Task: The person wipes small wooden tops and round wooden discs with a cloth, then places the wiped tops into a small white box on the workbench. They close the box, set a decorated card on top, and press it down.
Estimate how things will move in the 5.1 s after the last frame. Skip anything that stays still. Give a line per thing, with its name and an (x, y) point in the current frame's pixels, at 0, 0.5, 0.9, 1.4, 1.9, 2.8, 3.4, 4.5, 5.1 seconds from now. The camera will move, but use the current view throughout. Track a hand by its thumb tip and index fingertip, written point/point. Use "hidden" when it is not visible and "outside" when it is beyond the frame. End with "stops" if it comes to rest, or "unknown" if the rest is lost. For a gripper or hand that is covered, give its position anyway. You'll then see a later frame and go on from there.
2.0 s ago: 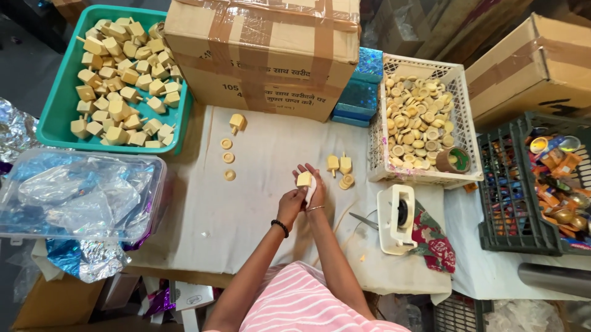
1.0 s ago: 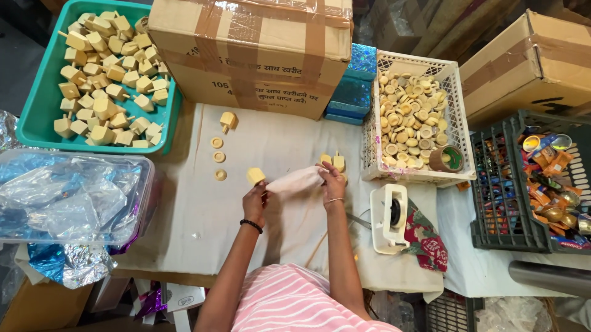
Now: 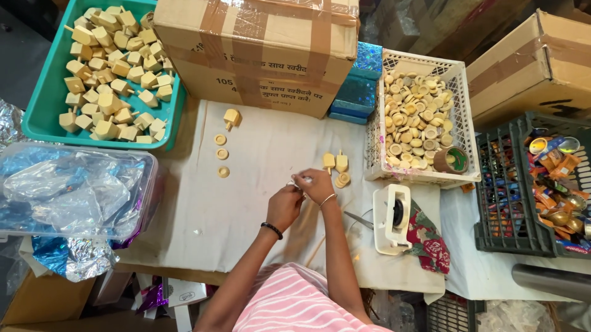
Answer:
wooden spinning top: (294, 184) (300, 192) (313, 190) hidden hidden (313, 190) (306, 207) (312, 213) (299, 195)
pale pink cloth: (299, 184) (293, 187) (304, 183) (296, 177) (303, 182) (315, 195) (310, 205) (317, 200) (289, 189)
left hand: (301, 197)/(301, 199) (298, 196)/(302, 202) (303, 198)/(302, 197) (291, 185)/(296, 188) (293, 196)/(294, 203) (301, 204)/(305, 208) (304, 217)/(303, 216) (302, 217)/(305, 217) (279, 196)/(283, 196)
right hand: (294, 175)/(298, 177) (293, 172)/(296, 181) (318, 166)/(312, 180) (294, 162)/(296, 165) (291, 177)/(292, 171) (324, 174)/(314, 165) (304, 181)/(301, 172) (315, 177)/(311, 184) (281, 181)/(282, 179)

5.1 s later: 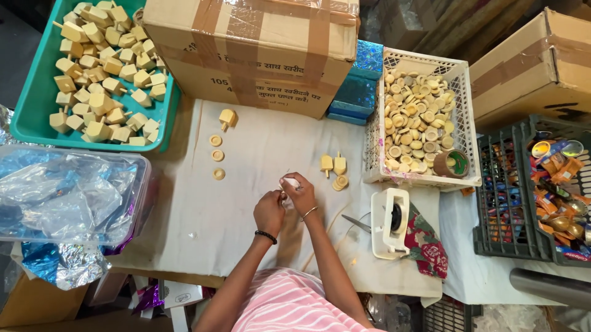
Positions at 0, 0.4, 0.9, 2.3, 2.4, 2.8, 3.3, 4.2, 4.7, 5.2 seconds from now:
wooden spinning top: (299, 197) (291, 185) (246, 155) (226, 169) stops
pale pink cloth: (289, 191) (294, 198) (309, 197) (164, 223) stops
left hand: (279, 196)/(283, 197) (279, 196)/(283, 193) (250, 163)/(253, 167) (174, 249)/(165, 245) (179, 251)/(171, 247) (210, 276)/(196, 277) (212, 314)/(216, 309) outside/(141, 330) (167, 319)/outside (149, 313)/outside
right hand: (281, 182)/(282, 180) (301, 174)/(297, 178) (317, 178)/(314, 177) (288, 196)/(282, 196) (288, 195)/(282, 195) (291, 192)/(286, 192) (275, 191)/(270, 191) (230, 262)/(221, 261) (226, 274)/(223, 265) (151, 291)/(138, 285)

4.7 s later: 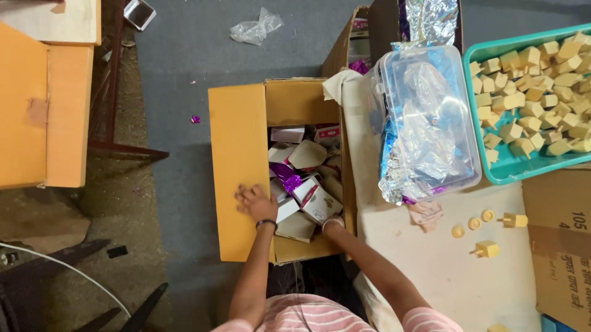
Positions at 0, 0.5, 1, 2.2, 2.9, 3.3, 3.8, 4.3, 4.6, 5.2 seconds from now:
pale pink cloth: (426, 214) (426, 214) (426, 214) (426, 214) (426, 214) (426, 214) (426, 214) (426, 214) (426, 214) (411, 242)
decorated box lid: hidden hidden hidden hidden hidden (307, 206) (363, 267) outside outside outside
small white box base: hidden hidden hidden hidden hidden hidden (362, 268) outside outside hidden
left hand: (273, 193)/(256, 182) (279, 178)/(258, 164) (282, 167)/(263, 150) (285, 170)/(267, 150) (287, 167)/(269, 148) (288, 186)/(265, 172) (271, 190)/(252, 174) (406, 243)/(403, 224) (427, 296)/(433, 281) (402, 241)/(404, 235)
right hand: (313, 229)/(318, 220) (282, 161)/(282, 146) (279, 135)/(278, 128) (292, 129)/(293, 122) (298, 151)/(303, 125) (306, 225)/(328, 202) (373, 297)/(366, 288) (428, 331)/outside outside outside

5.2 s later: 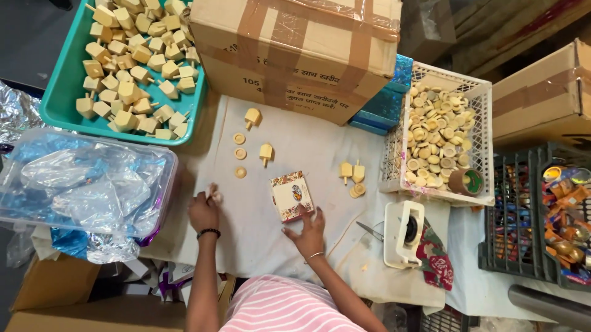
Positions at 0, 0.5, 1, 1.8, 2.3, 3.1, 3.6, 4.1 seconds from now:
pale pink cloth: (213, 195) (296, 210) (287, 211) (294, 198) (298, 190) (329, 224) (335, 222) (350, 215)
decorated box lid: (292, 196) (292, 194) (296, 193) (303, 181) (292, 182) (304, 188) (301, 192) (318, 189)
left hand: (212, 200)/(207, 196) (282, 192)/(258, 180) (281, 209)/(275, 173) (294, 218)/(275, 174) (294, 213)/(275, 174) (307, 218)/(283, 172) (314, 210)/(318, 163) (326, 202)/(324, 157)
right hand: (283, 229)/(301, 204) (311, 216)/(312, 206) (281, 222)/(289, 202) (281, 184)/(283, 165) (297, 189)/(316, 177) (344, 220)/(337, 210) (347, 218)/(339, 210) (356, 213)/(355, 206)

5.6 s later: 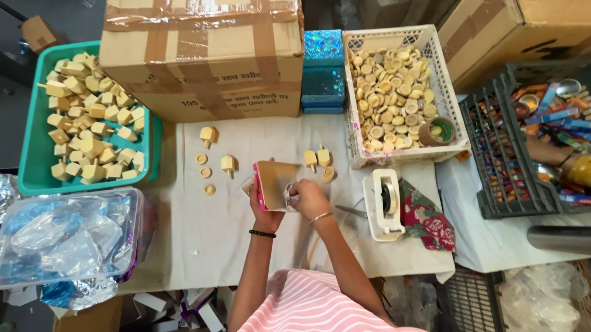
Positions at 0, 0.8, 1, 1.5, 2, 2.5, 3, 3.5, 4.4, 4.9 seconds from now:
pale pink cloth: (290, 196) (291, 183) (305, 177) (277, 196) (294, 192) (292, 179) (336, 187) (293, 182) (273, 192) (258, 198)
decorated box lid: (276, 185) (289, 186) (294, 187) (288, 193) (293, 199) (284, 171) (292, 133) stops
left hand: (253, 178)/(270, 161) (273, 172)/(291, 166) (279, 173)/(295, 162) (268, 167)/(285, 154) (284, 189)/(295, 181) (277, 156)/(289, 153) (290, 168)/(287, 155) (237, 284)/(240, 282) (230, 302)/(231, 299) (221, 285)/(215, 282)
right hand: (292, 201)/(293, 193) (286, 182)/(286, 173) (304, 176)/(304, 168) (279, 209)/(275, 188) (292, 184)/(291, 185) (294, 194)/(294, 191) (340, 193)/(345, 188) (299, 184)/(304, 177) (280, 188)/(284, 181) (266, 197)/(272, 190)

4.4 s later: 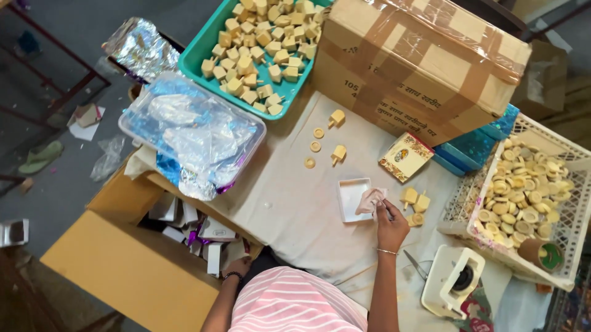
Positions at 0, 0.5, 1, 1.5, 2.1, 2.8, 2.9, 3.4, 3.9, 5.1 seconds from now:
pale pink cloth: (370, 201) (356, 198) (379, 233) (411, 259) (457, 271) (404, 234) (381, 223) (363, 216) hidden hidden
small white box base: (356, 199) (356, 199) (356, 199) (356, 199) (364, 206) (384, 214) stops
left hand: (251, 259)/(251, 256) (252, 240)/(245, 233) (252, 250)/(250, 247) (283, 263)/(273, 258) (353, 229)/(352, 204) (365, 235)/(376, 218) (371, 243)/(369, 203) (356, 237)/(368, 193) stops
right hand: (381, 203)/(385, 199) (366, 202)/(372, 199) (386, 238)/(393, 236) (418, 264)/(424, 265) (466, 278)/(472, 278) (410, 243)/(415, 230) (390, 232)/(390, 226) (364, 224)/(358, 215) (366, 203)/(365, 198) (365, 208)/(372, 204)

